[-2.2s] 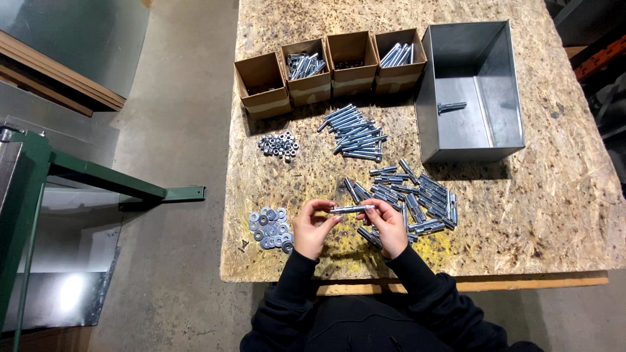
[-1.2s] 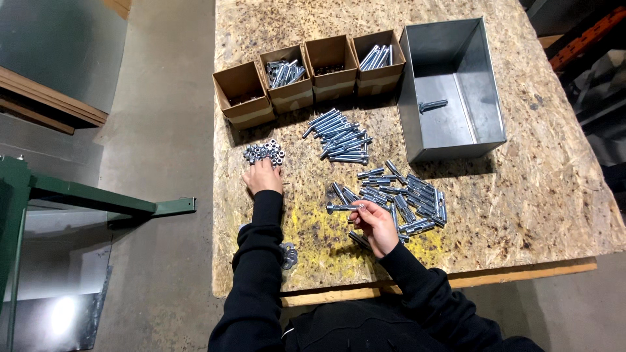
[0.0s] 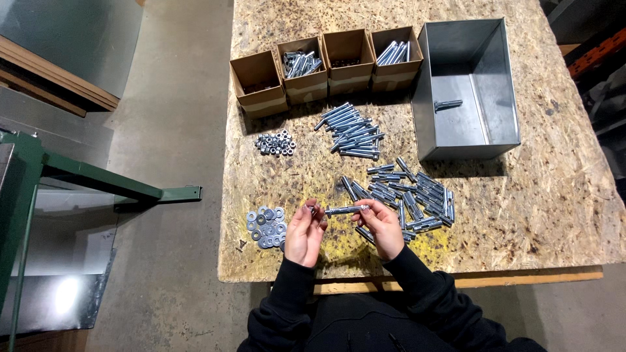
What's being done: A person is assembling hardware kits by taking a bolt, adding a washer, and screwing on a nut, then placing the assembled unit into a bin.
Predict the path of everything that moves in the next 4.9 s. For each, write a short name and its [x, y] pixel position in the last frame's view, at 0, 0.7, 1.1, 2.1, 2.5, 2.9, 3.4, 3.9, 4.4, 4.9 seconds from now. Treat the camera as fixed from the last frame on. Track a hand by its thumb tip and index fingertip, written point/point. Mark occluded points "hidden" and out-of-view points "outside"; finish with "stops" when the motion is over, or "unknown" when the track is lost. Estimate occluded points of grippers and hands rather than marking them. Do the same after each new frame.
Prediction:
left hand: [307, 209]/[313, 201] [320, 209]/[321, 205] [327, 212]/[323, 207] [317, 207]/[319, 206] [321, 211]/[326, 214] [319, 210]/[325, 218] [316, 210]/[324, 216] [320, 214]/[323, 213] [319, 211]/[324, 231] [323, 216]/[324, 231]
right hand: [362, 207]/[356, 202] [361, 209]/[355, 204] [361, 211]/[356, 205] [363, 209]/[358, 203] [361, 211]/[357, 204] [361, 212]/[357, 205] [360, 213]/[356, 205] [359, 213]/[354, 206] [358, 213]/[351, 208] [351, 217]/[352, 225]

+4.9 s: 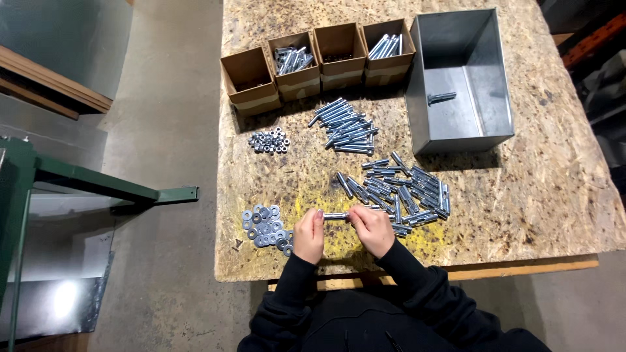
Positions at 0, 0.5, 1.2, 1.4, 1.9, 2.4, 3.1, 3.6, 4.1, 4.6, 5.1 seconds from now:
steel bolt with sleeve and washer: [336, 216] [342, 211] [383, 206] [403, 193] [470, 142] [448, 120] [430, 130] [440, 116] [445, 117] stops
steel hex nut: hidden hidden hidden hidden [451, 141] [434, 117] [420, 130] [431, 115] stops
left hand: [319, 213]/[320, 227] [322, 209]/[338, 214] [363, 202]/[363, 218] [386, 187]/[384, 204] [451, 143]/[451, 148] [456, 134]/[456, 140] [443, 135]/[442, 142] [420, 155]/[420, 161] [380, 188]/[381, 192] [327, 213]/[328, 216] [308, 195]/[308, 197]
right hand: [347, 213]/[348, 220] [354, 210]/[347, 206] [399, 203]/[394, 200] [422, 193]/[417, 187] [492, 139]/[486, 134] [464, 118]/[458, 117] [452, 122]/[446, 123] [447, 115]/[453, 107] [463, 143]/[464, 141] [407, 181]/[407, 182] [370, 133]/[372, 124]

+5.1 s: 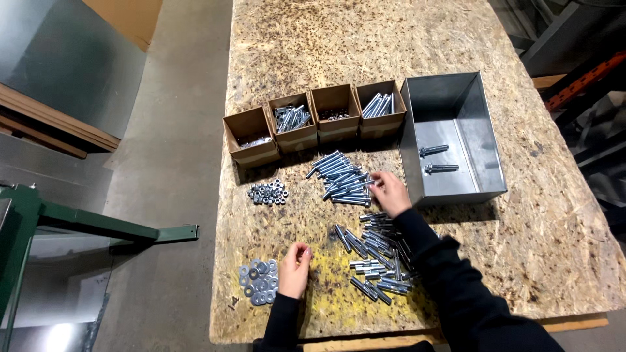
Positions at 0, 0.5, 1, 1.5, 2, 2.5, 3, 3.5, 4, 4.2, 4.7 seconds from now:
long steel bolt: hidden hidden [364, 195] [373, 238] [354, 250] [356, 255] [363, 256] [363, 261] [359, 263] [360, 263] [366, 252]
steel anchor sleeve: [342, 238] [342, 238] [342, 240] [333, 244] [318, 254] [330, 258] [353, 258] [355, 264] [349, 265] [348, 266] [337, 260]
left hand: [308, 250]/[309, 251] [316, 243]/[318, 236] [334, 239]/[338, 225] [325, 250]/[322, 241] [312, 259]/[304, 257] [326, 263]/[318, 257] [347, 265]/[343, 255] [353, 270]/[354, 259] [354, 271]/[354, 261] [357, 271]/[357, 262] [338, 267]/[341, 252]
right hand: [369, 186]/[371, 177] [355, 171]/[355, 167] [378, 199]/[375, 193] [387, 243]/[383, 237] [375, 251]/[369, 246] [373, 254]/[368, 249] [374, 255]/[369, 249] [370, 257]/[365, 250] [362, 262]/[358, 250] [364, 263]/[359, 252] [386, 248]/[380, 241]

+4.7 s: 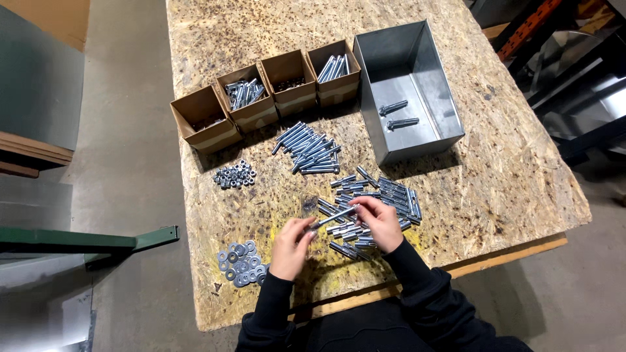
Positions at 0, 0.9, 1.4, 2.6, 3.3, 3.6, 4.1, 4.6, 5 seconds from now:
long steel bolt: [337, 215] [338, 212] [332, 217] [330, 216] [317, 220] [312, 226] [314, 228] [321, 223] [325, 219]
steel anchor sleeve: [310, 228] [297, 224] [290, 220] [326, 217] [315, 221] [311, 227] [312, 230] [320, 223] [324, 220]
left hand: [312, 235]/[314, 220] [300, 221]/[291, 216] [287, 218]/[281, 217] [306, 221]/[307, 217] [241, 240]/[236, 235] [247, 249]/[240, 247] [248, 244]/[237, 249] [293, 225]/[290, 224] [299, 227]/[304, 213]
right hand: [356, 207]/[349, 202] [359, 206]/[353, 202] [353, 210]/[348, 205] [341, 217]/[338, 203] [329, 215]/[325, 210] [324, 221]/[319, 216] [325, 223]/[320, 217] [335, 219]/[330, 212] [340, 215]/[336, 208]

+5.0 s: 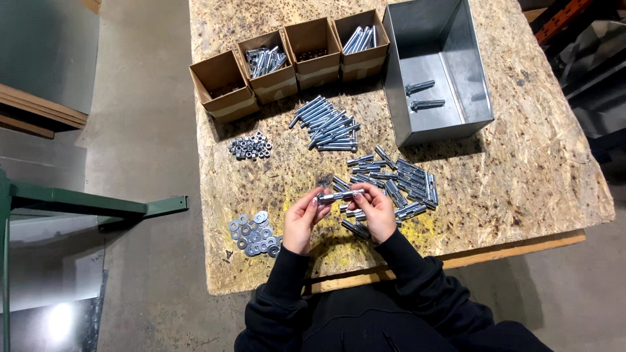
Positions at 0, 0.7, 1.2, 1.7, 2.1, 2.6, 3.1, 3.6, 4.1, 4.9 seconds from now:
long steel bolt: [340, 196] [343, 196] [339, 194] [350, 188] [350, 187] [347, 191] [347, 192] stops
steel anchor sleeve: [339, 197] [341, 197] [339, 194] [350, 188] [350, 187] [346, 191] stops
flat steel washer: [320, 198] [327, 197] [328, 195] [337, 189] [338, 187] [329, 192] [329, 193] stops
left hand: [314, 202]/[319, 188] [332, 209]/[328, 194] [275, 175]/[275, 171] [273, 157]/[266, 156] [299, 169]/[296, 164] [328, 194]/[324, 183] [327, 195]/[324, 186] [329, 199]/[322, 189] [329, 201]/[322, 192] [330, 207]/[327, 201]

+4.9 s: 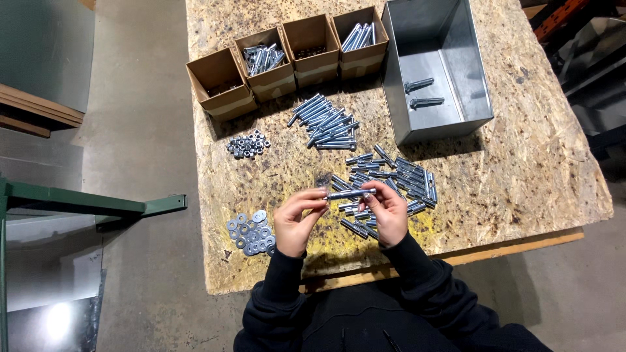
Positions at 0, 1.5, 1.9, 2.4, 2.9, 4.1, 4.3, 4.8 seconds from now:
long steel bolt: [351, 194] [346, 198] [336, 204] [342, 201] [397, 184] [413, 77] [399, 74] [399, 81]
steel anchor sleeve: [349, 194] [344, 198] [335, 204] [342, 201] [397, 184] [413, 77] [399, 74] [399, 81]
flat steel washer: [329, 197] [322, 200] hidden hidden hidden [404, 76] [392, 74] [391, 83]
steel hex nut: [326, 198] [319, 201] hidden hidden hidden [401, 76] [389, 75] [389, 83]
left hand: [330, 206]/[327, 200] [318, 197]/[322, 215] [315, 200]/[321, 214] [324, 196]/[326, 209] [377, 177]/[375, 193] [406, 132]/[405, 149] [376, 158]/[382, 167] [355, 172]/[361, 176]
right hand: [367, 194]/[364, 185] [360, 199]/[357, 190] [348, 203]/[340, 200] [356, 200]/[355, 209] [412, 184]/[406, 186] [422, 79]/[419, 80] [410, 75]/[406, 79] [411, 76]/[405, 79]

